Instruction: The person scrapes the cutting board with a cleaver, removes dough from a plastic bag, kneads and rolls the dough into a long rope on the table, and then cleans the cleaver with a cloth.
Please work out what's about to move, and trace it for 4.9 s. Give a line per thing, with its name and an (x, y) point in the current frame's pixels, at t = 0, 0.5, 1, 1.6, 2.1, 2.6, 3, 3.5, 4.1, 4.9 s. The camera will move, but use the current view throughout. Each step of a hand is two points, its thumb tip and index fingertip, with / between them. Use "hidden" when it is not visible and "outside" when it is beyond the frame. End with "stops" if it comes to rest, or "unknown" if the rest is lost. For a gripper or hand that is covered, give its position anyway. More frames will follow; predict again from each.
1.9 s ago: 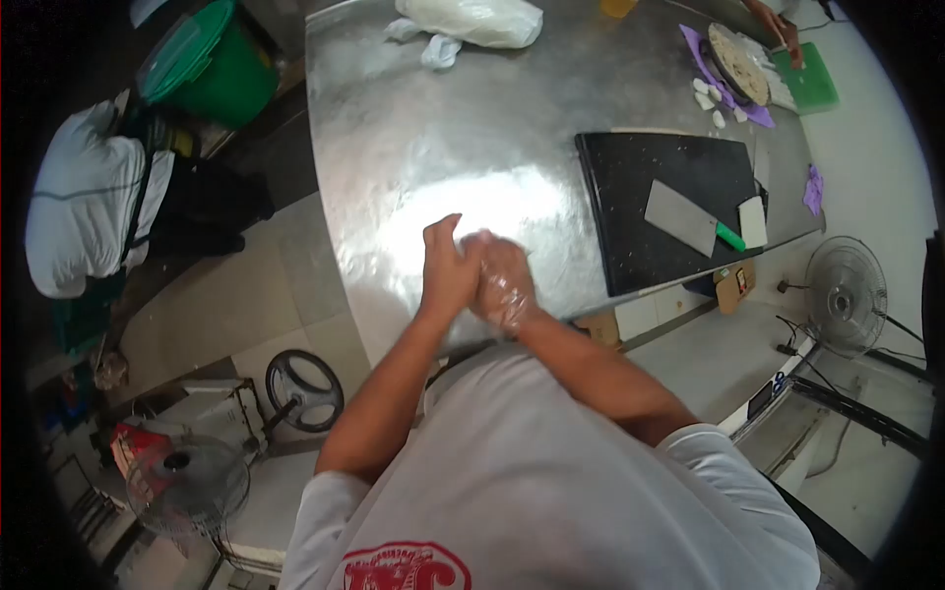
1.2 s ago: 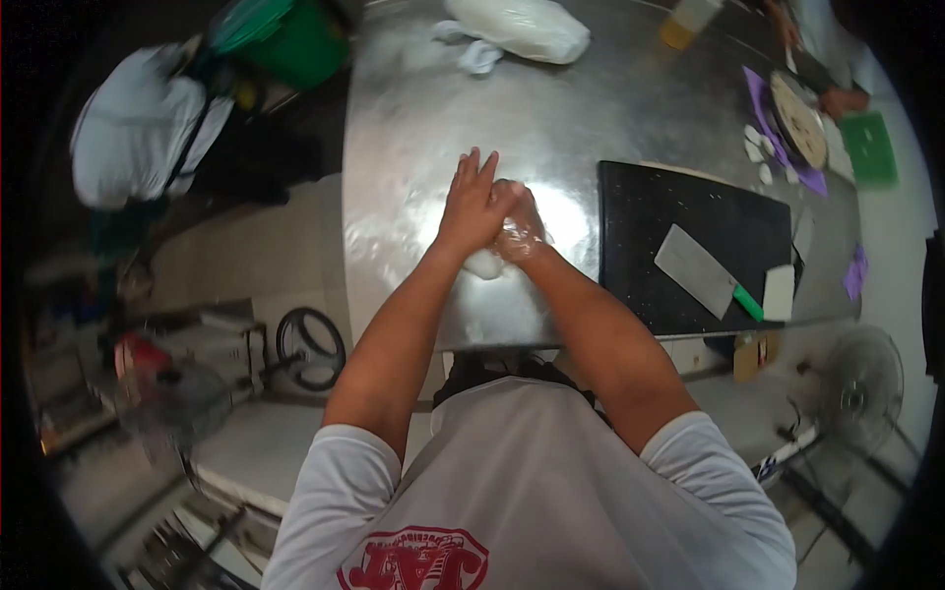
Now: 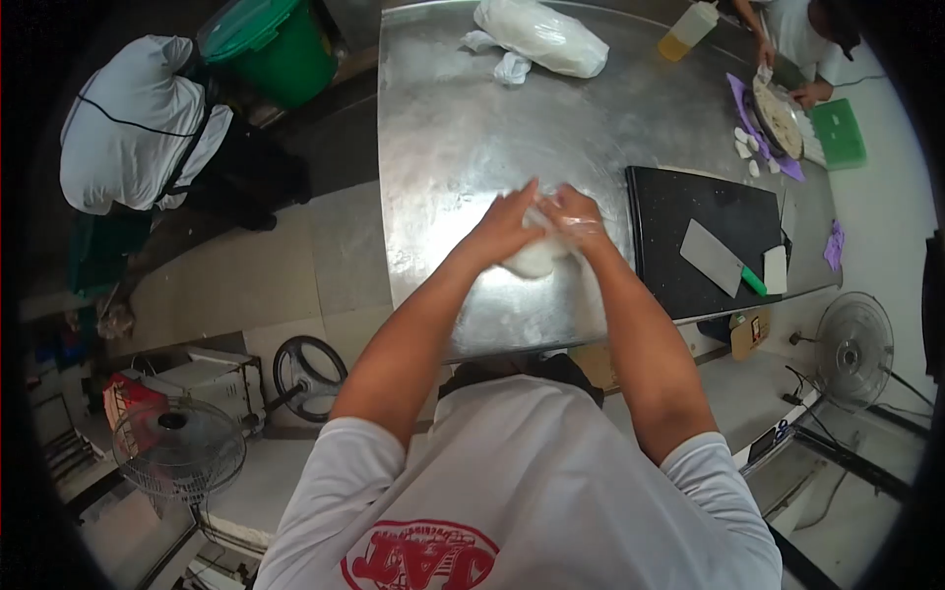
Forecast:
piece of white dough: (534, 251) (548, 292) (545, 250) (547, 261) (547, 238) (549, 239) (551, 240) (578, 250) (556, 226) (546, 230)
left hand: (546, 218)/(525, 169) (518, 289)/(517, 259) (577, 193)/(568, 180) (568, 246)/(555, 210) (559, 193)/(545, 162) (555, 325)/(548, 281) (539, 259)/(517, 196) (584, 274)/(567, 252) (564, 213)/(553, 175) (522, 306)/(504, 243)
right hand: (538, 204)/(553, 202) (508, 286)/(515, 270) (512, 214)/(517, 198) (552, 237)/(565, 201) (547, 175)/(561, 166) (520, 273)/(535, 265) (496, 211)/(505, 191) (559, 260)/(561, 240) (540, 183)/(552, 154) (510, 255)/(518, 242)

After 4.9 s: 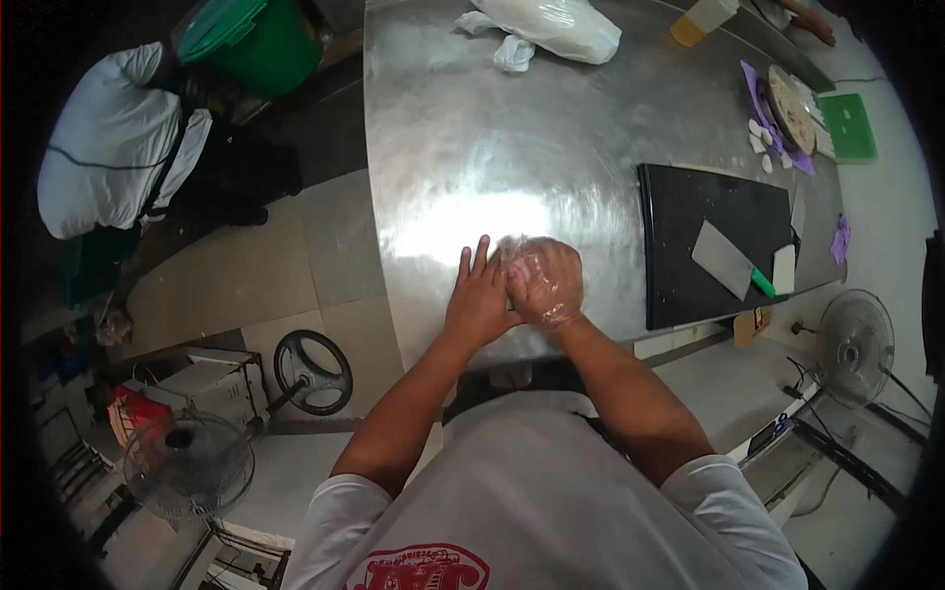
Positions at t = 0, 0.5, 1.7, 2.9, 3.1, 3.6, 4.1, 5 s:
piece of white dough: (552, 236) (546, 239) (565, 225) (562, 251) (561, 255) (548, 193) hidden hidden
left hand: (527, 317)/(507, 251) (556, 233)/(527, 178) (577, 246)/(569, 203) (588, 253)/(577, 229) (576, 249)/(568, 222) (572, 155)/(561, 121) (561, 304)/(557, 271) (576, 263)/(560, 234)
right hand: (514, 268)/(524, 253) (532, 182)/(538, 182) (582, 180)/(579, 199) (581, 236)/(583, 230) (573, 248)/(579, 218) (550, 142)/(567, 132) (541, 258)/(557, 249) (569, 225)/(565, 235)

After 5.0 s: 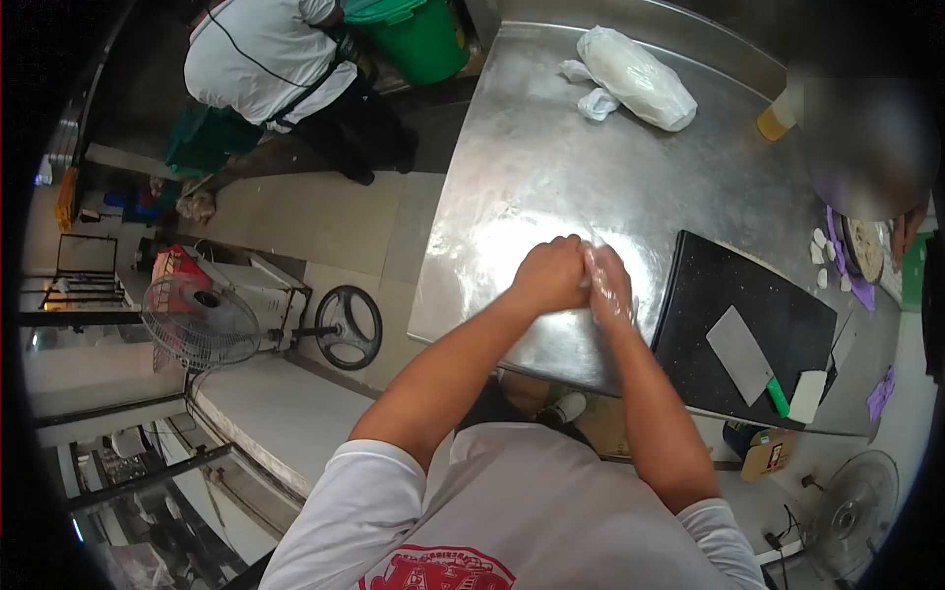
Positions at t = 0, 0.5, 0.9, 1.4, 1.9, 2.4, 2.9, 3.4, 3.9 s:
piece of white dough: hidden (562, 236) (582, 235) (577, 244) (571, 254) (572, 277) (576, 229) (558, 312) (561, 255)
left hand: (585, 289)/(580, 259) (597, 241)/(599, 209) (604, 214)/(604, 179) (530, 335)/(546, 295) (581, 250)/(578, 196) (595, 281)/(598, 253) (608, 211)/(609, 179) (562, 319)/(578, 279) (565, 251)/(576, 188)
right hand: (587, 250)/(586, 263) (576, 221)/(602, 202) (595, 191)/(613, 193) (536, 298)/(563, 286) (576, 200)/(587, 201) (594, 265)/(603, 248) (601, 182)/(610, 183) (565, 254)/(585, 271) (567, 192)/(582, 190)

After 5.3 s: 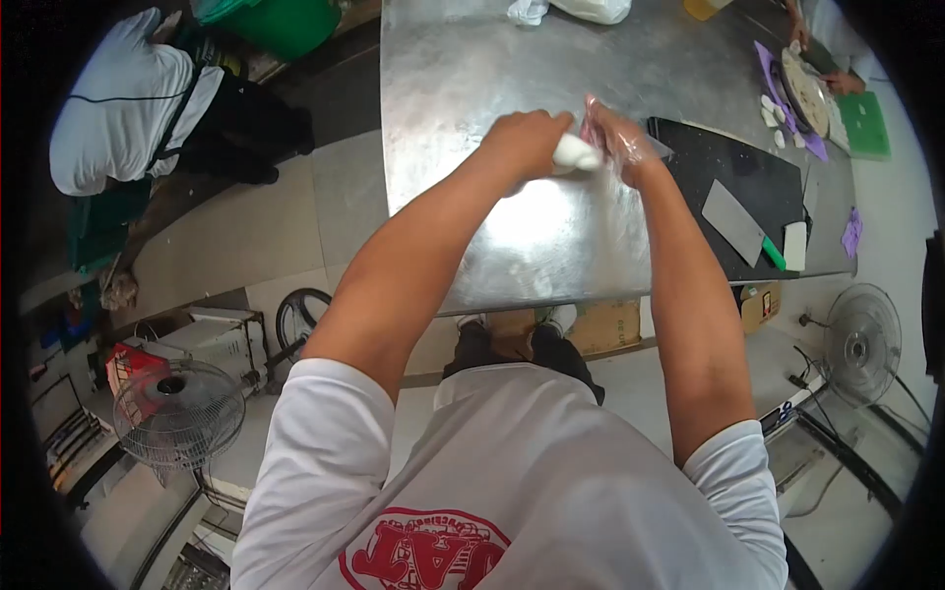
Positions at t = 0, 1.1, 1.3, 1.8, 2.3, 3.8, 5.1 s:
piece of white dough: (565, 152) (562, 202) (553, 216) (525, 152) (555, 225) (529, 164) (528, 182)
left hand: (556, 157)/(554, 130) (571, 222)/(557, 179) (577, 211)/(574, 177) (545, 119)/(540, 85) (565, 232)/(564, 189) (556, 125)/(544, 95) (534, 199)/(521, 161)
right hand: (588, 98)/(577, 119) (557, 175)/(555, 172) (571, 205)/(575, 182) (534, 93)/(542, 88) (558, 160)/(564, 178) (535, 116)/(549, 94) (510, 129)/(519, 138)

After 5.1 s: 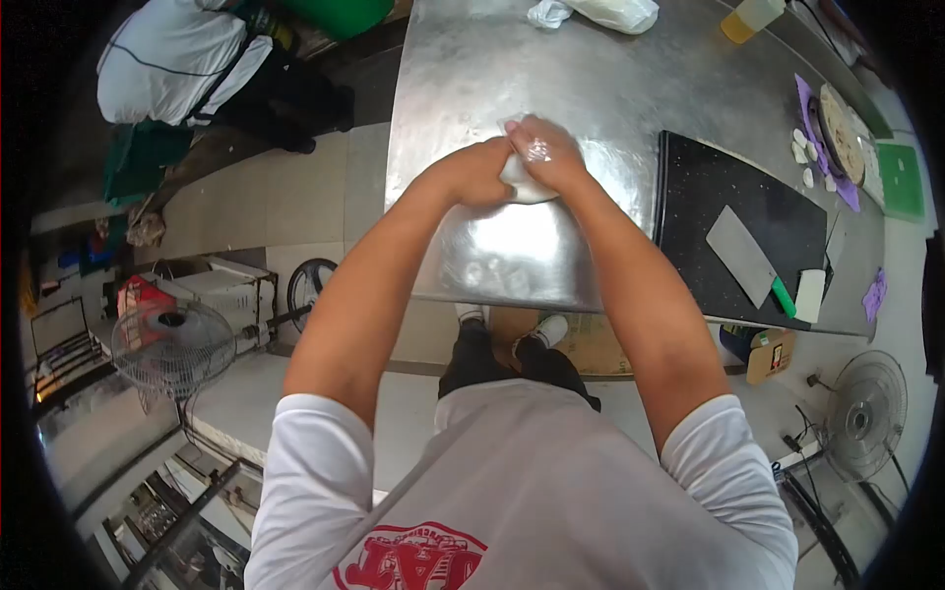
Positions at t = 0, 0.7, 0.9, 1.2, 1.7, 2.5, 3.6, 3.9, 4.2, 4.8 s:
piece of white dough: (523, 180) (520, 167) (519, 164) (527, 161) (527, 161) (527, 161) (530, 166) (532, 213) (542, 184) (528, 234)
white plastic bag of dough: (610, 12) (610, 12) (610, 12) (610, 12) outside (561, 6) stops
left hand: (521, 196)/(518, 157) (550, 148)/(545, 121) (553, 134)/(541, 99) (568, 67)/(574, 71) outside (526, 7)/(520, 0) (386, 256)/(356, 220) (313, 230)/(290, 191) (291, 198)/(276, 184) (537, 240)/(558, 216)
right hand: (510, 125)/(522, 136) (530, 134)/(551, 99) (525, 112)/(540, 85) (586, 58)/(553, 76) (705, 23)/(714, 33) (517, 87)/(540, 59) (493, 142)/(513, 133) (499, 217)/(521, 191) (509, 162)/(532, 150) (498, 246)/(519, 204)

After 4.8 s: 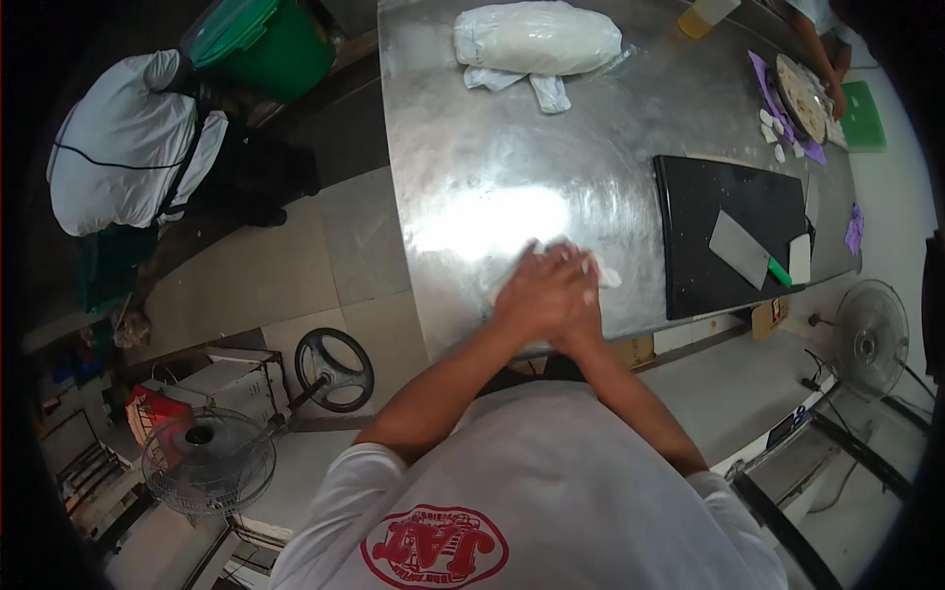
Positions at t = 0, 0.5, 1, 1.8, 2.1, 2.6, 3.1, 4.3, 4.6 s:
piece of white dough: (557, 285) (573, 248) (555, 214) (549, 208) (552, 296) (555, 229) (546, 235) (554, 295) (565, 222)
left hand: (575, 295)/(587, 267) (575, 229)/(553, 203) (556, 165)/(510, 140) (543, 166)/(520, 123) (533, 339)/(524, 298) (509, 193)/(474, 151) (492, 216)/(445, 182) (558, 346)/(547, 299) (558, 188)/(526, 147)
right hand: (533, 302)/(544, 258) (555, 266)/(555, 223) (561, 171)/(574, 136) (521, 150)/(537, 112) (533, 338)/(548, 296) (542, 206)/(559, 161) (560, 216)/(576, 175) (563, 339)/(572, 302) (593, 189)/(608, 153)

